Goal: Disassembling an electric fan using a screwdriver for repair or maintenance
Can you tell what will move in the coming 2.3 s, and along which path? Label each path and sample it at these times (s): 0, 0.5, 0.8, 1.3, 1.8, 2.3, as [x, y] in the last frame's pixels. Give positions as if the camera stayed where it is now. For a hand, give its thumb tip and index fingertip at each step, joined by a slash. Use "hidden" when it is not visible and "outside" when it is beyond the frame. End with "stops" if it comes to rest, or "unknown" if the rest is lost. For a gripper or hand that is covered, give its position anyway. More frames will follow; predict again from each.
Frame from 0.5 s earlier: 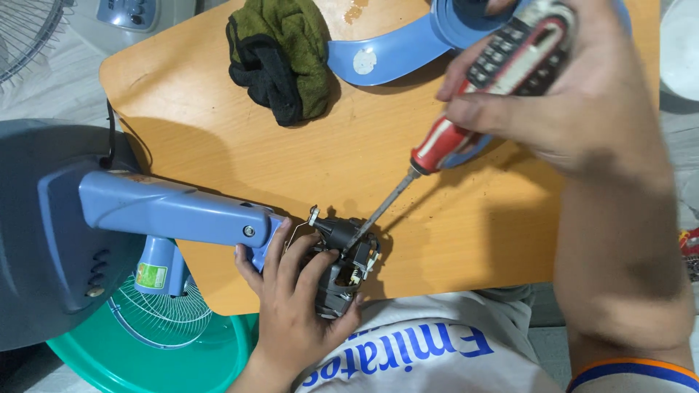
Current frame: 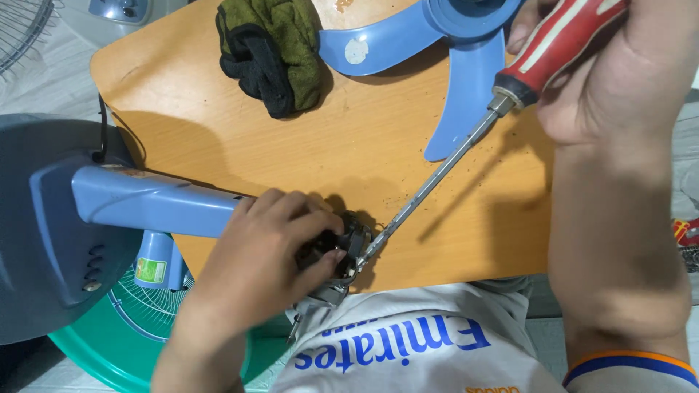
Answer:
stars-and-stripes handled screwdriver: [522, 81] [450, 102] [435, 112] [427, 113] [416, 108] [436, 117]
left hand: [333, 259]/[335, 230] [332, 254]/[323, 234] [354, 276]/[328, 248] [362, 272]/[332, 247] stops
right hand: outside outside [485, 6]/outside [470, 15]/[484, 0] [473, 20]/[457, 3] [511, 38]/[485, 6]

